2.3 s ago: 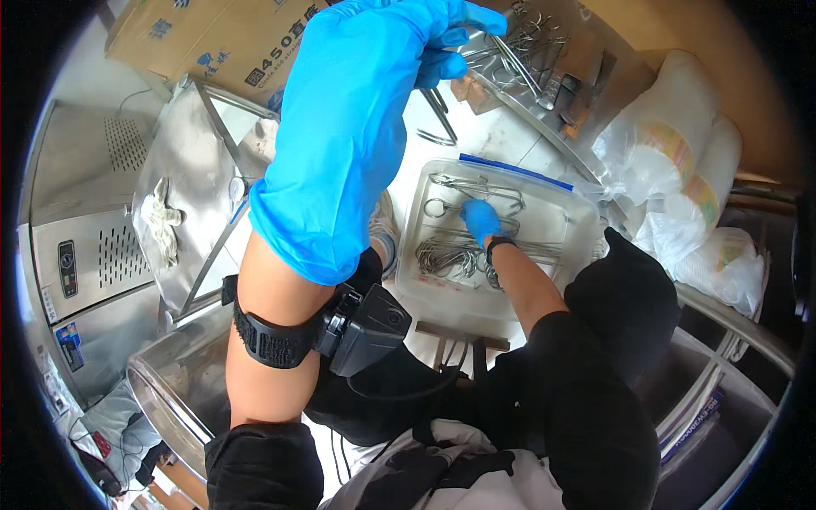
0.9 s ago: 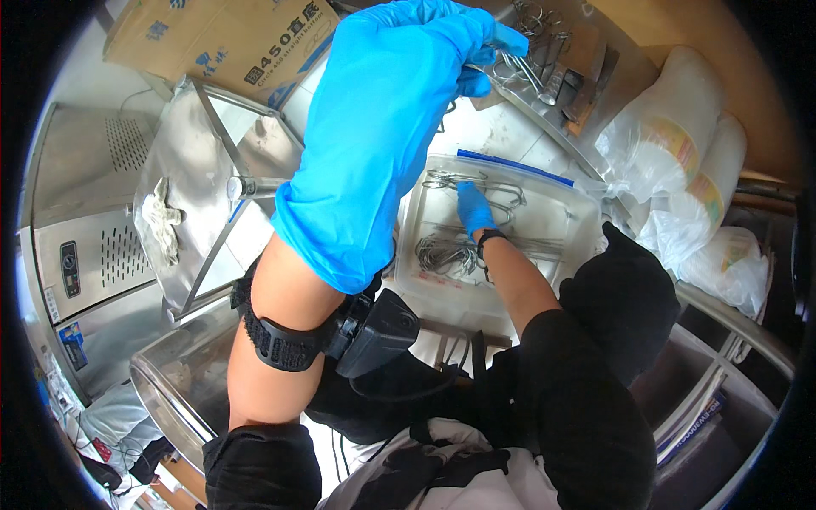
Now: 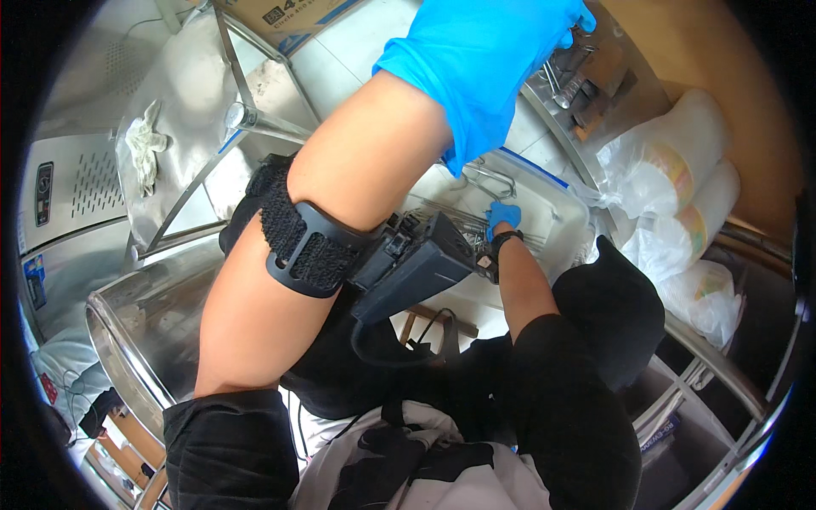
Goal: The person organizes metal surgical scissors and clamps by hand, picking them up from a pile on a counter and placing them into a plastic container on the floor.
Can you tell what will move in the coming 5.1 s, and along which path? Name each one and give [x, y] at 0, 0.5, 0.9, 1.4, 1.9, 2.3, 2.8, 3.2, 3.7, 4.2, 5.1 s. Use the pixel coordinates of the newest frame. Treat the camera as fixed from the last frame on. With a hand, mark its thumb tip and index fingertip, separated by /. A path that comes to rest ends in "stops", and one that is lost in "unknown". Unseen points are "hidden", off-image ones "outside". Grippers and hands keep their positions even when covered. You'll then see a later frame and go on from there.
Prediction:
steel double hook with ring: hidden hidden hidden hidden hidden [498, 88] [508, 92] [493, 99] [502, 100] [512, 101] [531, 232]
left hand: outside outside outside outside outside [542, 18]/[565, 47] [482, 62]/[508, 83] [506, 57]/[528, 80] [607, 18]/[618, 42] [598, 19]/[614, 45] [505, 148]/[512, 146]
right hand: [494, 205]/[495, 211] [488, 220]/[495, 217] [490, 209]/[495, 214] [504, 193]/[504, 196] [491, 222]/[494, 218] [496, 204]/[497, 208] [509, 205]/[508, 206] [505, 202]/[509, 202] [510, 195]/[512, 194] [512, 180]/[513, 179] [519, 214]/[517, 204]

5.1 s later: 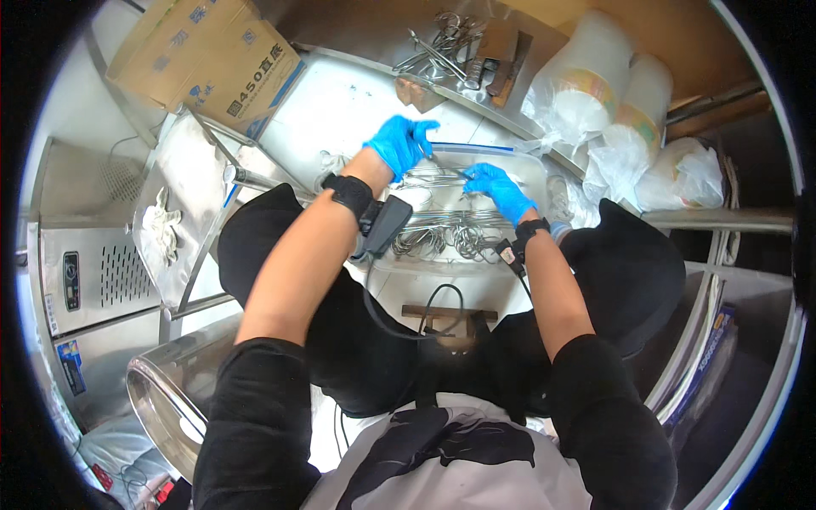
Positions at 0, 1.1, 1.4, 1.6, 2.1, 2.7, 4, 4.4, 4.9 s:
steel double hook with ring: [441, 166] [422, 185] [421, 182] [424, 177] [417, 179] [417, 179] [417, 179] [417, 179] hidden
steel double hook with ring: [440, 57] [440, 57] [440, 57] [440, 57] [440, 57] [429, 54] [505, 13] [546, 79] [490, 144]
left hand: [429, 140]/[436, 137] [406, 205]/[403, 203] [410, 205]/[399, 199] [414, 197]/[404, 188] [420, 193]/[407, 181] [442, 77]/[440, 77] [501, 39]/[509, 42] [540, 93]/[559, 104] [488, 109]/[492, 95]
right hand: [470, 187]/[467, 181] [474, 204]/[473, 200] [470, 203]/[469, 200] [472, 196]/[472, 194] [489, 186]/[490, 185] [527, 139]/[522, 132] [557, 96]/[555, 94] [541, 62]/[533, 67] [472, 97]/[473, 104]

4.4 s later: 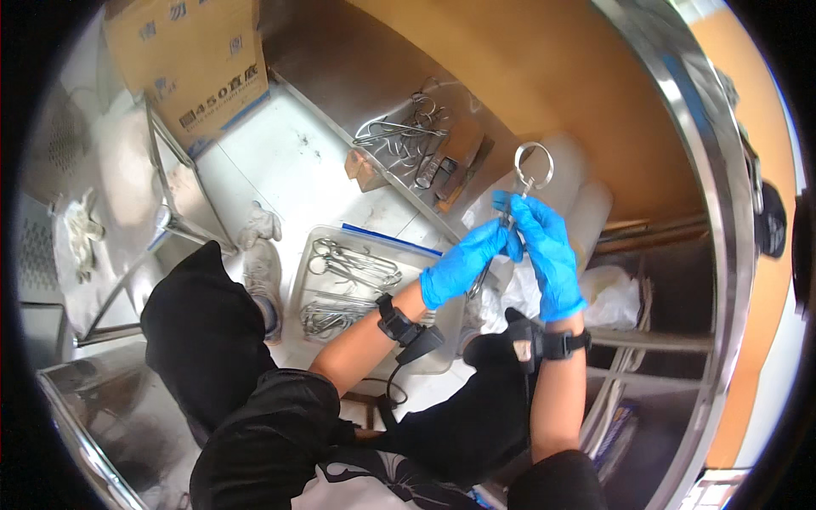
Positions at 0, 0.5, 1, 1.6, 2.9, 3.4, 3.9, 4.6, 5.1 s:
steel double hook with ring: [511, 217] [436, 266] [358, 248] [382, 223] [382, 245] [382, 243] [371, 230] [340, 281] [343, 288]
left hand: [503, 232]/[514, 243] [450, 238]/[456, 221] [376, 248]/[388, 250] [393, 223]/[412, 198] [344, 177]/[368, 190] [350, 184]/[368, 194] [331, 178]/[355, 188] [309, 272]/[314, 273] [307, 274]/[315, 278]
right hand: [516, 203]/[503, 201] [446, 234]/[440, 233] [430, 239]/[403, 256] [424, 280]/[405, 287] [417, 269]/[405, 260] [405, 269]/[402, 278] [401, 268]/[380, 271] [374, 302]/[378, 305] [379, 295]/[385, 299]

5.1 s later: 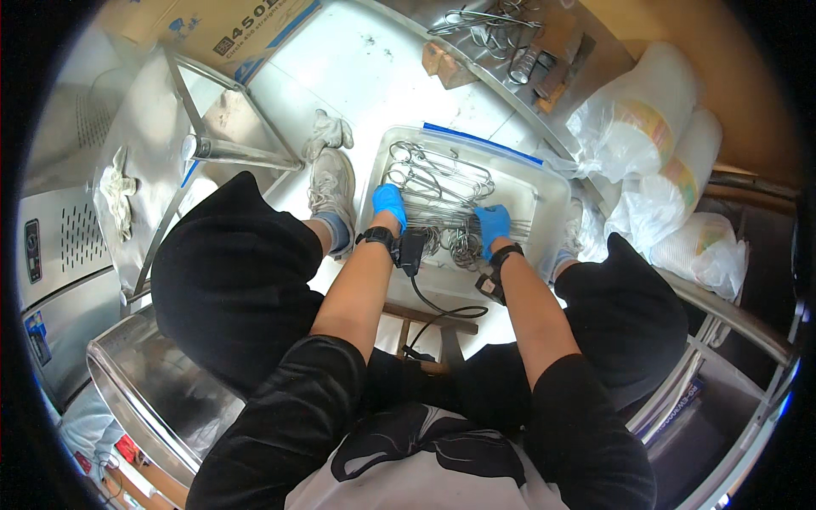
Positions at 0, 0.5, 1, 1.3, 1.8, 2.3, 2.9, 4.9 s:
steel double hook with ring: [433, 199] [432, 196] [436, 185] [444, 183] [451, 204] [469, 266] [469, 266] hidden
left hand: [394, 184]/[403, 187] [388, 188]/[393, 190] [397, 183]/[401, 183] [400, 178]/[408, 181] [570, 150]/[573, 159] [629, 422]/[614, 389] [621, 433]/[602, 387] [515, 169]/[517, 134]
right hand: [474, 208]/[480, 214] [469, 207]/[474, 207] [480, 193]/[482, 193] [492, 181]/[492, 184] [759, 163]/[745, 126] unknown

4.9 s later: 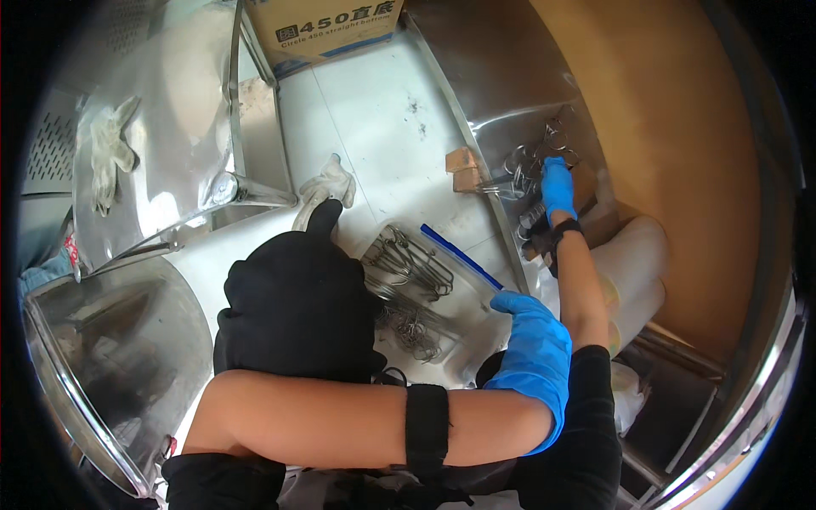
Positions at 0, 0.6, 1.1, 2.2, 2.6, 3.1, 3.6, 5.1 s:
steel double hook with ring: [546, 161] [585, 161] [643, 194] [620, 352] [592, 350] [583, 344] [550, 324] [567, 369]
steel double hook with ring: [510, 182] [510, 182] [524, 209] [519, 344] [501, 324] [504, 318] [480, 310] [506, 339]
left hand: [504, 346]/[515, 316] [518, 328]/[512, 303] [511, 333]/[515, 314] [518, 332]/[504, 313] [539, 358]/[520, 358] [546, 359]/[528, 327] [560, 336]/[551, 313] [588, 387]/[591, 359]
right hand: [543, 161]/[540, 160] [619, 167]/[614, 165] [676, 212]/[668, 203] [650, 390]/[653, 374] [627, 370]/[623, 352] [623, 354]/[617, 342] [573, 339]/[561, 325] [550, 353]/[551, 323]

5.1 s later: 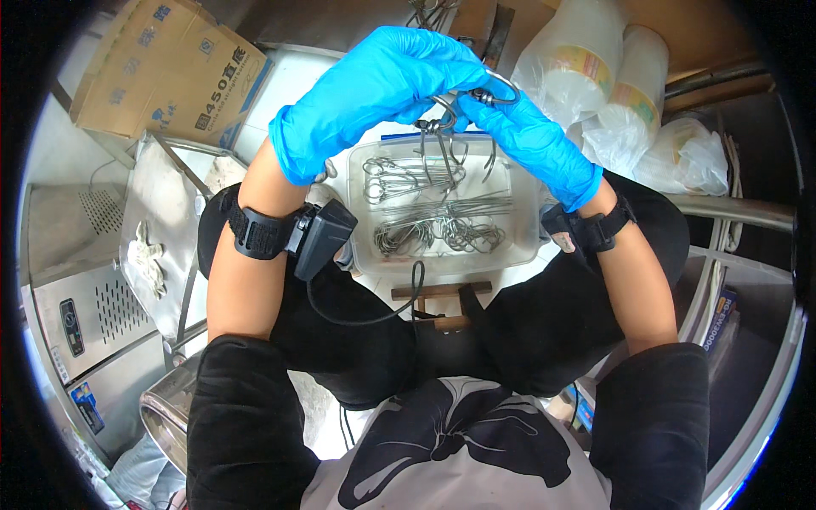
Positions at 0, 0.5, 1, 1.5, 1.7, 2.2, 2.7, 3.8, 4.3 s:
steel double hook with ring: [487, 102] [506, 111] [439, 168] hidden hidden hidden hidden hidden hidden
steel double hook with ring: [437, 138] [366, 102] [269, 90] [275, 94] [277, 96] [282, 99] [367, 84] [419, 170] hidden
left hand: [482, 83]/[486, 69] [412, 19]/[413, 40] outside/[262, 24] [210, 54]/[205, 41] [224, 57]/[222, 43] [275, 45]/[275, 46] [357, 30]/[351, 38] [250, 43]/[251, 32] [244, 46]/[243, 42]
right hand: [461, 107]/[442, 87] [484, 90]/[479, 98] [419, 179]/[417, 175] [403, 178]/[402, 177] [402, 177]/[405, 175] [432, 127]/[430, 139] [356, 94]/[344, 92] [401, 184]/[403, 183] [409, 191]/[408, 191]

